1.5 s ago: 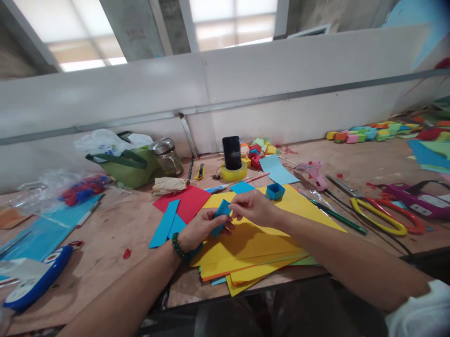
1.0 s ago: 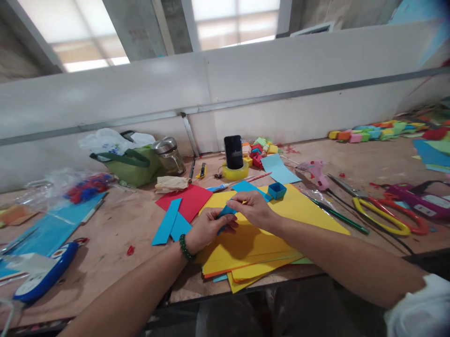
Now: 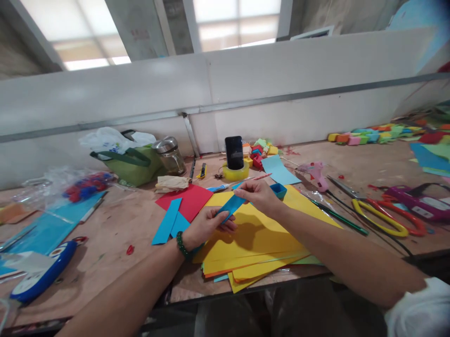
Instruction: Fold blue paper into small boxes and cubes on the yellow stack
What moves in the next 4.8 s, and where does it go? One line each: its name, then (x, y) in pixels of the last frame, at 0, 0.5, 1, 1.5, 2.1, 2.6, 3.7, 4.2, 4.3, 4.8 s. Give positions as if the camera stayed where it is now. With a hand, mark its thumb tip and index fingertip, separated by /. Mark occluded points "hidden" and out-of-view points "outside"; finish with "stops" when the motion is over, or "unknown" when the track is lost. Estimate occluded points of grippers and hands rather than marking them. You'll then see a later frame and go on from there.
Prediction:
folded blue paper piece: (231, 206) (233, 216) (233, 209) (235, 209) (232, 206) (226, 208) (227, 209) (227, 206) stops
left hand: (227, 210)/(226, 218) (230, 212)/(230, 225) (227, 210)/(228, 220) (224, 208)/(225, 220) (228, 212)/(221, 219) (228, 215)/(221, 224) (229, 218)/(225, 198) (219, 200)/(222, 197) (218, 198)/(222, 197) (223, 208)/(222, 200)
right hand: (226, 189)/(231, 194) (222, 208)/(225, 210) (223, 203)/(226, 205) (232, 199)/(234, 203) (225, 209)/(222, 200) (226, 206)/(228, 194) (225, 201)/(226, 189) (225, 201)/(223, 186) (227, 199)/(224, 184) (227, 200)/(224, 182)

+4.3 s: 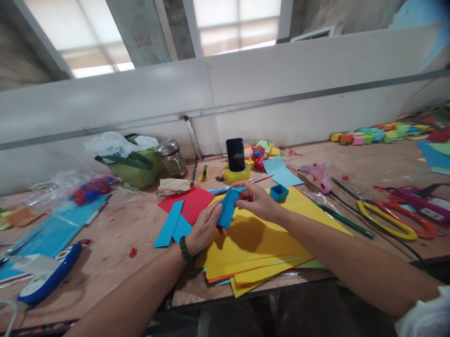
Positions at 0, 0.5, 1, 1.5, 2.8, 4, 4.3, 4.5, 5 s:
folded blue paper piece: (229, 207) (231, 206) (229, 213) (233, 220) (233, 219) (232, 221) (228, 211) (230, 209) (236, 209)
left hand: (219, 200)/(224, 199) (225, 211)/(224, 202) (220, 219)/(221, 203) (218, 223)/(229, 210) (221, 249)/(220, 252) (221, 213)/(219, 201) (220, 210)/(218, 205) (223, 206)/(220, 209) (225, 214)/(219, 187)
right hand: (228, 201)/(225, 186) (229, 202)/(225, 184) (236, 217)/(228, 208) (235, 213)/(232, 201) (239, 209)/(241, 204) (227, 210)/(213, 191) (229, 216)/(213, 189) (231, 215)/(215, 194) (231, 194)/(228, 193)

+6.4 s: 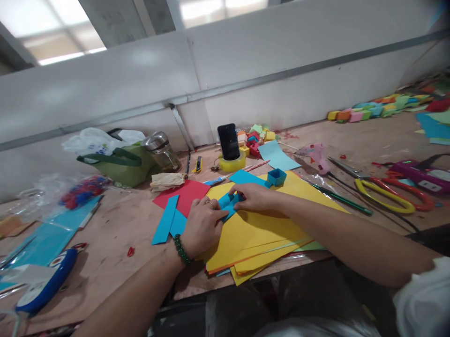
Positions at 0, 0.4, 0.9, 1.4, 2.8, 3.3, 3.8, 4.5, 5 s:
folded blue paper piece: (229, 204) (230, 205) (229, 205) (229, 206) (222, 203) (219, 203) (220, 204) (218, 199) (221, 186)
left hand: (211, 218)/(222, 215) (215, 228)/(216, 231) (213, 237)/(214, 237) (211, 236)/(213, 238) (218, 203)/(215, 208) (217, 204)/(214, 209) (221, 204)/(218, 200) (213, 198)/(213, 193) (207, 199)/(201, 171)
right hand: (227, 207)/(223, 194) (234, 201)/(223, 182) (230, 210)/(226, 184) (236, 203)/(226, 187) (215, 197)/(211, 172) (215, 209)/(209, 177) (226, 197)/(212, 178) (233, 199)/(212, 194) (222, 188)/(218, 188)

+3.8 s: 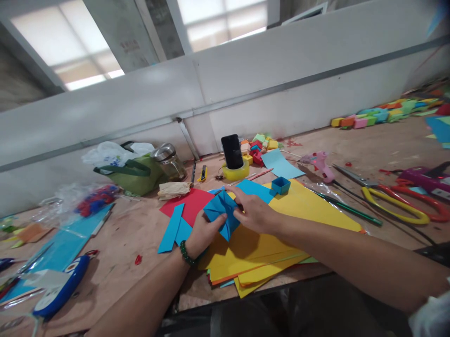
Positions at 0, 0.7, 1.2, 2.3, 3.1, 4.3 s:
folded blue paper piece: (224, 213) (222, 208) (224, 195) stops
left hand: (225, 213)/(222, 208) (216, 207)/(217, 202) (211, 208)/(205, 180) (213, 202)/(207, 203) (214, 202)/(203, 207) (216, 201)/(214, 204)
right hand: (229, 206)/(216, 187) (236, 208)/(216, 203) (225, 197)/(222, 197) (221, 197)/(233, 200) (220, 196)/(232, 196) (222, 196)/(225, 192)

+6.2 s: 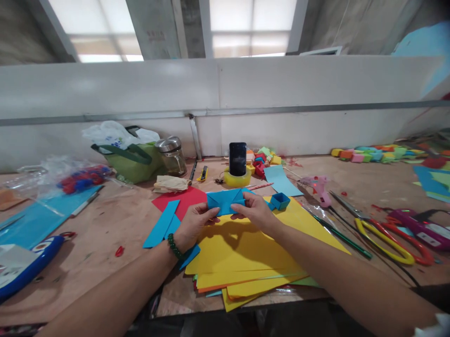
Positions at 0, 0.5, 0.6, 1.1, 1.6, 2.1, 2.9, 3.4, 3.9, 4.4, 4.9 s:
left hand: (218, 208)/(212, 210) (218, 207)/(212, 212) (217, 207)/(212, 212) (217, 207)/(212, 212) (216, 206)/(215, 207) (213, 205)/(212, 204) (208, 204)/(207, 204) (214, 204)/(207, 206) stops
right hand: (221, 204)/(226, 202) (222, 204)/(226, 203) (221, 205)/(226, 204) (222, 206)/(224, 205) (224, 206)/(226, 206) (227, 208)/(221, 205) (235, 212)/(228, 215) (224, 207)/(222, 192) (224, 206)/(225, 201) (225, 205)/(225, 202) (225, 207)/(226, 205)

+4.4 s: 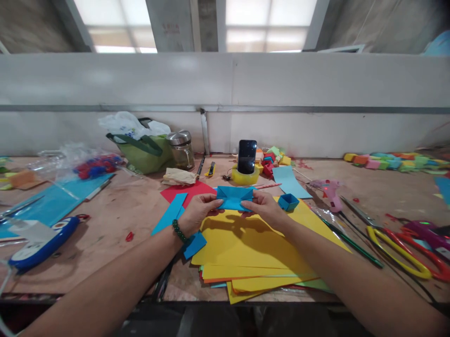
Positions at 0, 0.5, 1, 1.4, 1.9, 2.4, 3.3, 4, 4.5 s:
folded blue paper piece: (235, 198) (233, 200) (233, 199) (234, 203) (233, 203) (232, 205) (239, 213) stops
left hand: (222, 199)/(214, 200) (224, 199)/(217, 203) (223, 200)/(219, 200) (221, 198)/(218, 201) (216, 201)/(216, 199) (222, 201)/(216, 201) (231, 209)/(223, 203) (230, 208)/(226, 210) (231, 208)/(226, 211)
right hand: (232, 201)/(232, 198) (233, 203)/(233, 201) (234, 203)/(232, 199) (239, 204)/(232, 201) (245, 208)/(233, 207) (243, 209)/(232, 211) (228, 214)/(224, 203) (228, 215)/(225, 204) (228, 215)/(226, 207)

